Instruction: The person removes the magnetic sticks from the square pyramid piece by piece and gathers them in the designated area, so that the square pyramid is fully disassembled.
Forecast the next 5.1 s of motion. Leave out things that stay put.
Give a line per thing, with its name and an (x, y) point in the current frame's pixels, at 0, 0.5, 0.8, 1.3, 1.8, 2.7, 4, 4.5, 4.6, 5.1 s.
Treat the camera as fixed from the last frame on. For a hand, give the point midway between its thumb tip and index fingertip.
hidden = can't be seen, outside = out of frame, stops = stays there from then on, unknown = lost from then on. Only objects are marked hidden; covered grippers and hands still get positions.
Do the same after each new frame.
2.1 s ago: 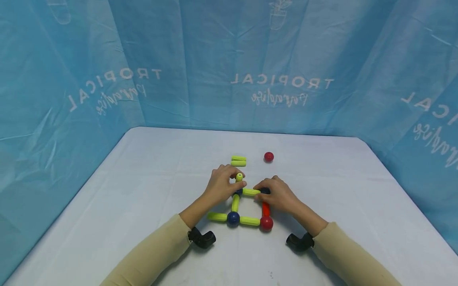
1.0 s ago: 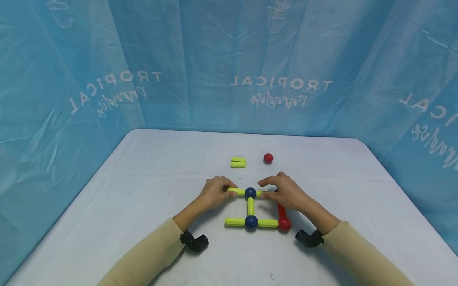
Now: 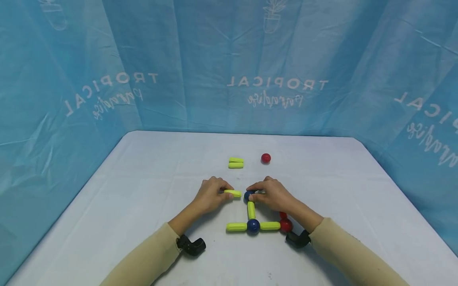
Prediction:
yellow-green magnetic stick: (232, 193) (233, 171) (237, 169) (234, 162) stops
yellow-green magnetic stick: (236, 227) (236, 227) (236, 227) (236, 227) (236, 227) (236, 227) (220, 184) (234, 165) stops
left hand: (227, 192) (227, 171) (232, 168) (229, 160) (229, 160) (228, 192) (217, 184) (229, 165) stops
right hand: (243, 194) (244, 194) (245, 194) (245, 194) (252, 209) (247, 221) stops

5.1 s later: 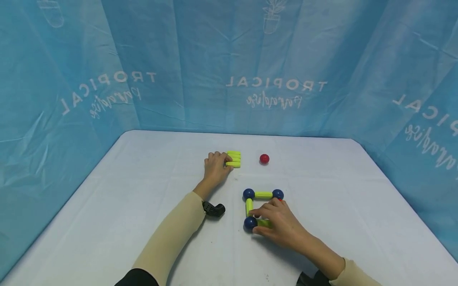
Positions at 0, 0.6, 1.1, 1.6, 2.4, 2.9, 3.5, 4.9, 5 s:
yellow-green magnetic stick: (249, 207) (249, 207) (249, 207) (249, 207) (249, 207) (247, 208) (239, 199) (244, 203) (246, 205)
yellow-green magnetic stick: (264, 223) (267, 224) (266, 225) (265, 224) (265, 225) (270, 226) (284, 233) hidden hidden
red magnetic stick: (281, 201) (281, 201) (281, 201) (281, 201) (281, 201) (281, 206) (287, 209) hidden hidden
dark blue magnetic ball: (250, 223) (251, 224) (250, 224) (247, 223) (248, 225) (245, 225) (227, 206) (229, 203) (231, 204)
dark blue magnetic ball: (248, 194) (248, 194) (248, 194) (248, 194) (248, 194) (248, 197) (250, 191) (258, 202) (259, 203)
dark blue magnetic ball: (278, 195) (278, 195) (278, 195) (278, 195) (278, 195) (277, 195) (279, 196) (293, 204) (295, 206)
left hand: (227, 163) (227, 164) (244, 213) (247, 222) (249, 225) (246, 225) (225, 204) (230, 203) (231, 204)
right hand: (246, 221) (264, 224) (263, 224) (261, 223) (262, 225) (266, 225) (281, 229) (243, 205) (244, 207)

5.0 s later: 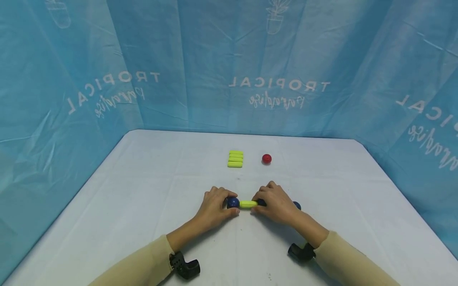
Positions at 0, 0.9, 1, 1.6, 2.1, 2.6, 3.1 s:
dark blue magnetic ball: (233, 203) (228, 183) (236, 175) (256, 158) (259, 159) stops
dark blue magnetic ball: (261, 203) (269, 204) stops
left hand: (234, 203) (228, 182) (234, 174) (252, 157) (254, 157) (256, 158) (248, 155)
right hand: (247, 206) (254, 207) (254, 208) (254, 209) (254, 208) (264, 207) (264, 206)

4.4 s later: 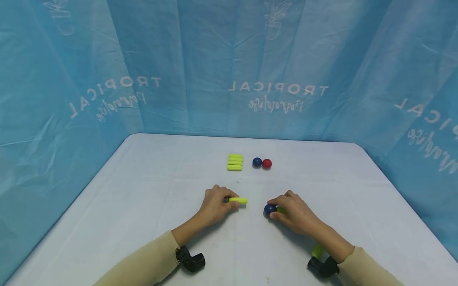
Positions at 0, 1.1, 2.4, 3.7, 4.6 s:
yellow-green magnetic stick: (238, 200) (210, 156) stops
yellow-green magnetic stick: (281, 210) (282, 210) (260, 212) (262, 214) (263, 215)
yellow-green magnetic stick: (318, 252) (318, 251) (293, 251) (296, 252) (299, 253)
dark blue magnetic ball: (270, 210) (270, 210) (244, 212) (247, 182) (261, 168)
left hand: (235, 200) (205, 155) (236, 206) (245, 181) (257, 167)

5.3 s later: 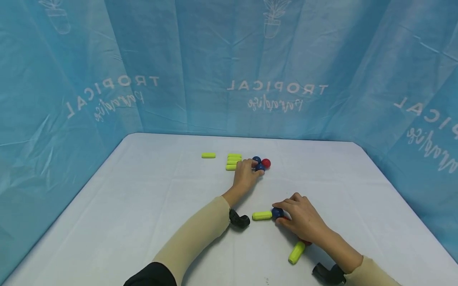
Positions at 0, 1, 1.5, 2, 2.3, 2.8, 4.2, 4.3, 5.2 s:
yellow-green magnetic stick: (262, 215) (256, 213) (255, 215) (212, 176) (205, 162) (208, 159) stops
yellow-green magnetic stick: (297, 253) (297, 253) (297, 253) (297, 253) (297, 253) (297, 254) (279, 237) stops
dark blue magnetic ball: (278, 213) (272, 215) (271, 216) (271, 217) (270, 217) (269, 217) (242, 217) stops
left hand: (256, 167) (251, 214) (251, 215) (209, 175) (200, 161) (202, 158) (200, 157) (203, 159) (243, 218)
right hand: (270, 213) (264, 215) (263, 217) (264, 217) (263, 216) (262, 216) (255, 217) stops

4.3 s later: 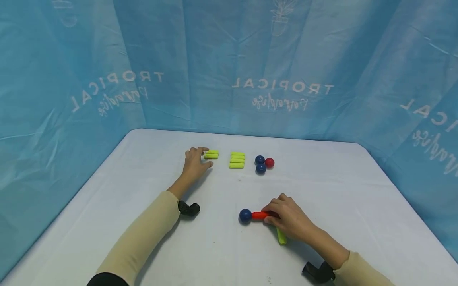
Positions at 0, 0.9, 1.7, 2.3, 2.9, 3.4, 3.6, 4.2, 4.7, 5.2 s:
yellow-green magnetic stick: (281, 236) (282, 236) (289, 238) (289, 238) (289, 238) (291, 237) (289, 237) (285, 236) stops
red magnetic stick: (260, 215) (261, 216) (265, 218) (266, 219) (267, 219) (266, 220) (265, 219) (261, 216) (258, 217) (221, 183)
dark blue magnetic ball: (245, 215) (246, 216) (254, 185) (271, 168) stops
left hand: (206, 157) (246, 216) (252, 184) (267, 167) (267, 167) (262, 166) (252, 182) (256, 217) (253, 216) (218, 183)
right hand: (258, 216) (258, 216) (262, 218) (263, 218) (269, 216) (273, 216) (271, 215) (268, 216) (265, 218) (264, 219)

